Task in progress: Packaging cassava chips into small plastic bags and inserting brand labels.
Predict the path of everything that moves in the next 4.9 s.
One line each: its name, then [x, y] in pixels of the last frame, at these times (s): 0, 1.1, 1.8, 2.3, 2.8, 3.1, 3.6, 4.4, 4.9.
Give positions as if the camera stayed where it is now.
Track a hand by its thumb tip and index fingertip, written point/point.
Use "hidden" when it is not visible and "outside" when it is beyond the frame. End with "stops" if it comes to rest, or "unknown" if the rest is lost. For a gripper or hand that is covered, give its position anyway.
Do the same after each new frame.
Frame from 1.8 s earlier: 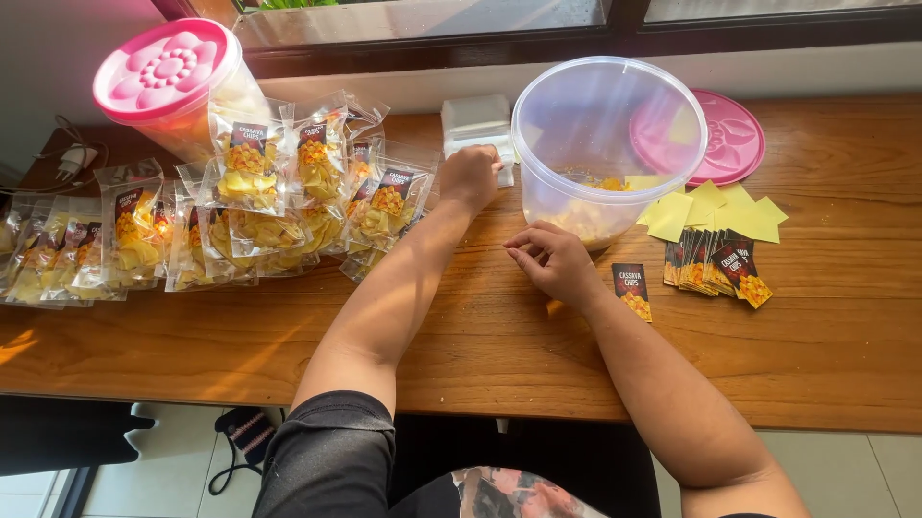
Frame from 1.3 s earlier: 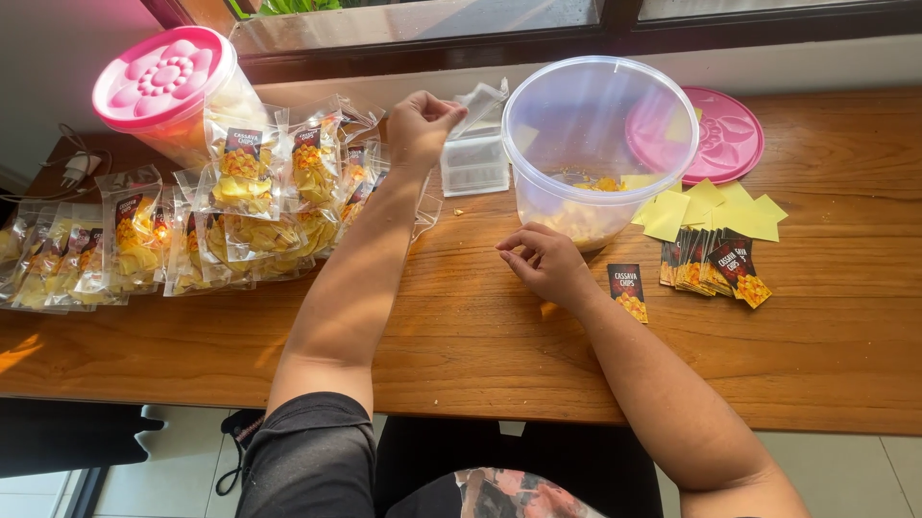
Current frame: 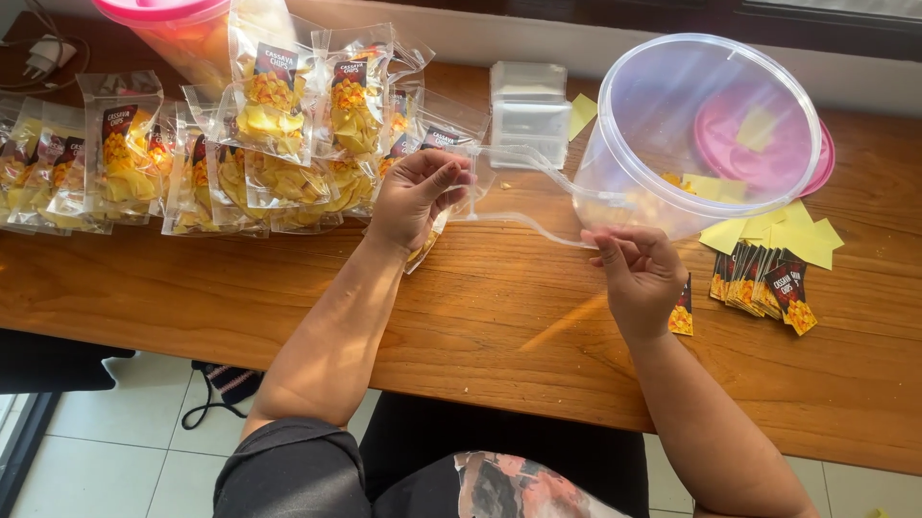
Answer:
clear plastic zip bag: [555, 209] [530, 293] [547, 315] [561, 358] [554, 328] [551, 300] [539, 258] [532, 245] [532, 245]
cassava chips sticker label: [681, 307] [681, 307] [681, 307] [668, 289] [663, 286] [632, 276] [565, 232] [523, 220] [531, 217]
clear plastic zip bag: [497, 184] [532, 117] [527, 131] stops
left hand: [457, 164]/[458, 165] [536, 120]/[547, 104] [535, 282]/[535, 258] [546, 329]/[539, 323] [566, 374]/[568, 308] [558, 333]/[572, 291] [552, 273]/[546, 254] [524, 232]/[521, 232] [539, 247]/[534, 231]
right hand: [600, 239]/[612, 234] [558, 356]/[560, 345] [590, 283]/[593, 280] [669, 323]/[660, 289] [680, 315]/[669, 263] [644, 282]/[642, 251] [573, 224]/[584, 225] [531, 261]/[532, 232] [542, 264]/[542, 242]

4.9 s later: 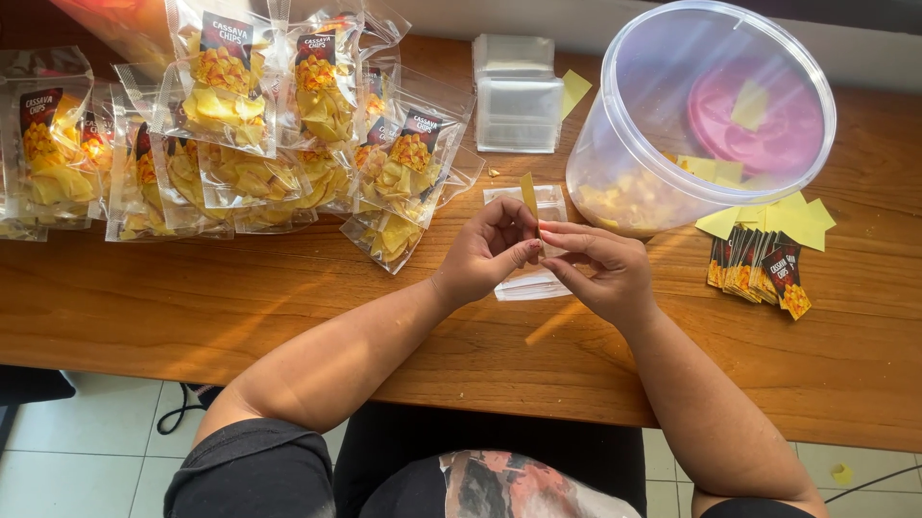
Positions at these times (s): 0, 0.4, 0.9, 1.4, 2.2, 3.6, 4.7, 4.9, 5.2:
cassava chips sticker label: [532, 211] [535, 225] [537, 234] [538, 233] [538, 228] stops
left hand: [540, 243]/[534, 226] [553, 261]/[537, 260] [544, 253]/[534, 267] [540, 255]/[534, 273] stops
right hand: [544, 262]/[544, 238] [555, 257]/[552, 246] [548, 257]/[547, 250] [546, 264]/[543, 256] stops

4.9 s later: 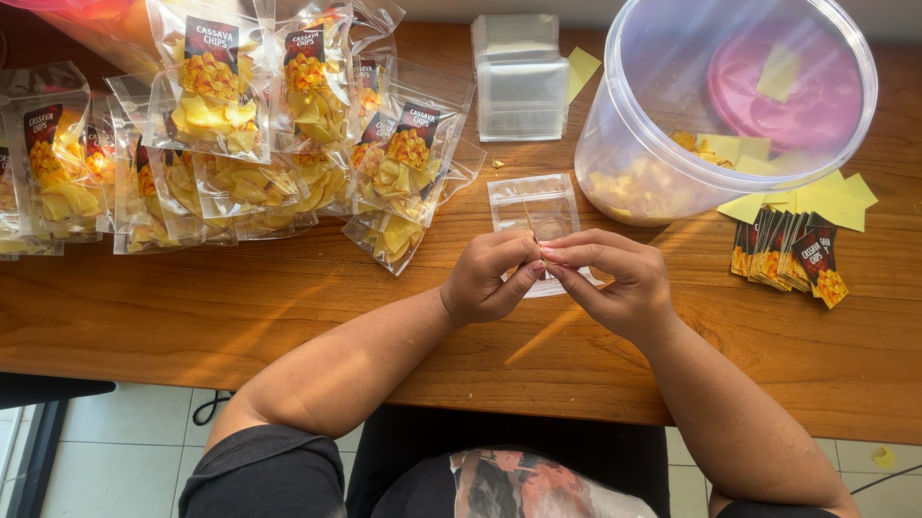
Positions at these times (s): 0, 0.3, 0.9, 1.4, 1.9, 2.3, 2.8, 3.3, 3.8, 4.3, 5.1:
cassava chips sticker label: [532, 230] [532, 229] [528, 224] [546, 237] [556, 208] [549, 243] [528, 222] [518, 198] [508, 183] [489, 152] [483, 157]
yellow sticker backing paper: hidden hidden hidden [542, 240] [414, 119] [566, 209] [555, 189] [530, 200] [527, 194] stops
left hand: [540, 259]/[537, 280] [540, 258]/[537, 279] [538, 257]/[537, 276] [539, 251]/[534, 270] [402, 169]/[430, 178] [536, 249]/[536, 256] [533, 241]/[534, 250] [534, 240]/[534, 251] [514, 218]/[533, 212] [535, 226]/[537, 174] [535, 271]/[533, 173]
right hand: [545, 266]/[543, 260] [544, 267]/[543, 261] [543, 266]/[541, 258] [571, 239]/[567, 239] [610, 207]/[600, 209] [558, 244]/[562, 241] [569, 256]/[607, 183] [571, 230]/[568, 196] [541, 261]/[536, 233] [547, 271]/[531, 234] [530, 235]/[540, 192]

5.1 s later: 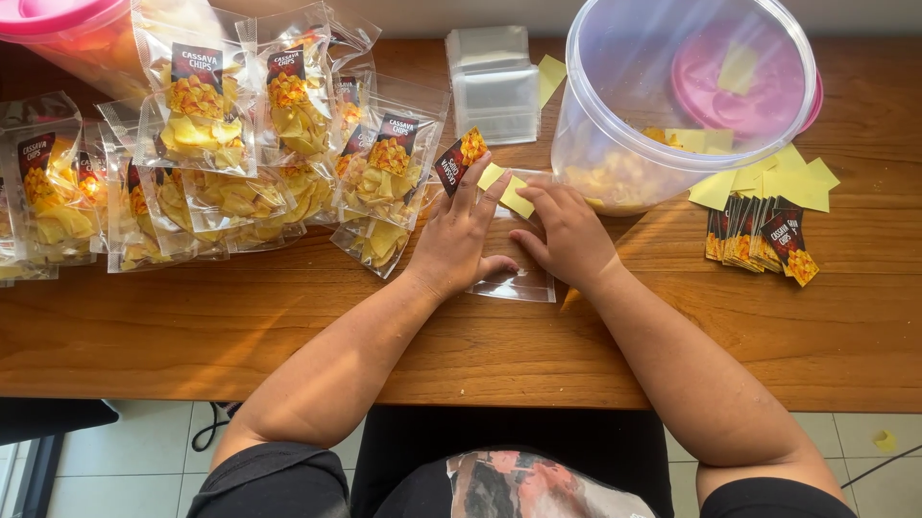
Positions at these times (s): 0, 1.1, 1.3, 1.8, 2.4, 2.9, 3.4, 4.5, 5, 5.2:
cassava chips sticker label: [461, 161] [493, 184] [503, 200] [595, 206] [535, 200] [524, 221] [518, 226] stops
left hand: [518, 268]/[510, 174] [517, 265]/[476, 210] [512, 286]/[463, 228] [514, 231]/[518, 202] [504, 253]/[498, 240] [501, 249]/[499, 233] [496, 241]/[492, 198] [498, 239]/[500, 224] [497, 242]/[500, 224] [499, 247]/[501, 224]
right hand: [512, 234]/[518, 192] [872, 158]/[853, 175] [665, 229]/[665, 228] [600, 203]/[603, 199] [547, 227]/[558, 222] [538, 246]/[545, 244] [531, 250]/[539, 248] [526, 254]/[537, 251] [532, 260]/[540, 259] [533, 259]/[541, 260]

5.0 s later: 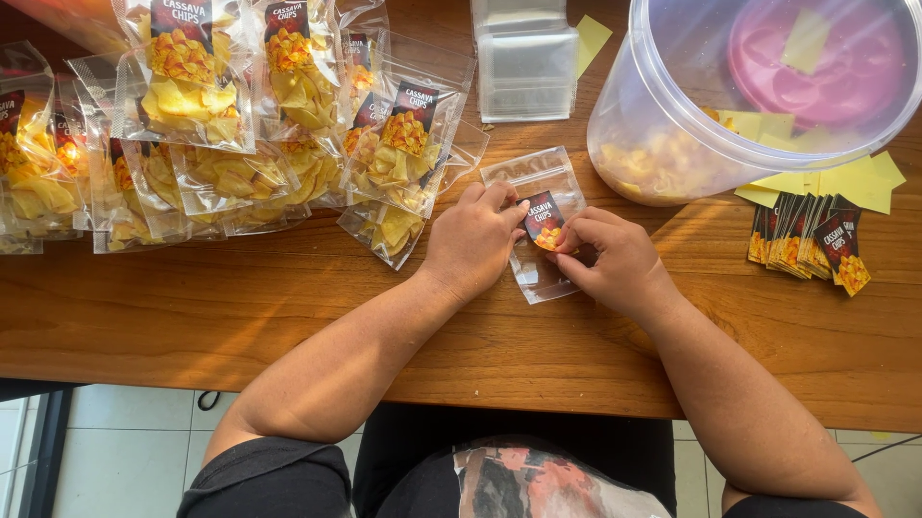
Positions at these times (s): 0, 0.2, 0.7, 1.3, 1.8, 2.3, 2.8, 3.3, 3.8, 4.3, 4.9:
clear plastic zip bag: [540, 226] [540, 227] [544, 231] [545, 229] [546, 230] [550, 267] [563, 282] [579, 255] [584, 260] [583, 205] [540, 191]
cassava chips sticker label: [543, 222] [543, 224] [545, 229] [545, 231] [546, 230] [549, 267] [561, 281] [579, 252] [585, 261] [583, 201] [539, 231]
left hand: [519, 233]/[524, 213] [522, 239]/[525, 213] [522, 246]/[525, 215] [526, 260]/[526, 213] [528, 297]/[527, 200] [522, 291]/[553, 190] [552, 292]/[557, 180] [563, 256]/[566, 261] [564, 269]/[565, 266] [530, 208]/[483, 228] [559, 262]/[538, 256]
right hand: [557, 256]/[567, 256] [560, 256]/[569, 258] [559, 280]/[569, 276] [561, 284]/[550, 238] [539, 286]/[527, 240] [568, 261]/[571, 192] [597, 223]/[604, 217] [638, 201]/[647, 191] [638, 202]/[643, 191] [679, 186]/[673, 187] [559, 257]/[557, 236]

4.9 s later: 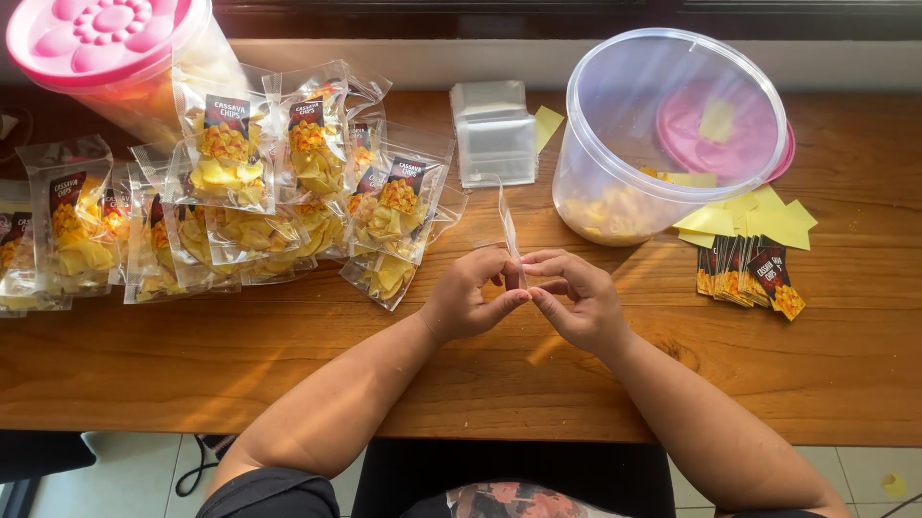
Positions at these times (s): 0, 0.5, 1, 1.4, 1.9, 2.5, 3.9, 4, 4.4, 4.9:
clear plastic zip bag: [510, 237] [520, 240] [521, 235] [518, 234] [517, 233] [526, 221] [477, 205] [486, 199] [509, 225] [511, 249]
cassava chips sticker label: [511, 270] hidden hidden hidden hidden [510, 241] hidden hidden [514, 251] [503, 255]
left hand: [530, 294]/[512, 292] [525, 292]/[511, 296] [527, 283]/[513, 294] [533, 294]/[507, 297] [530, 287]/[511, 294] [519, 272]/[499, 289] [500, 260]/[487, 278] [509, 266]/[495, 282] [524, 281]/[508, 296] [530, 300]/[547, 241]
right hand: [530, 292]/[527, 274] [523, 299]/[521, 265] [526, 301]/[525, 265] [530, 302]/[523, 275] [526, 288]/[523, 257] [527, 277]/[531, 286] [530, 300]/[514, 255] [518, 302]/[501, 242] [532, 289]/[505, 251] [542, 283]/[528, 230]

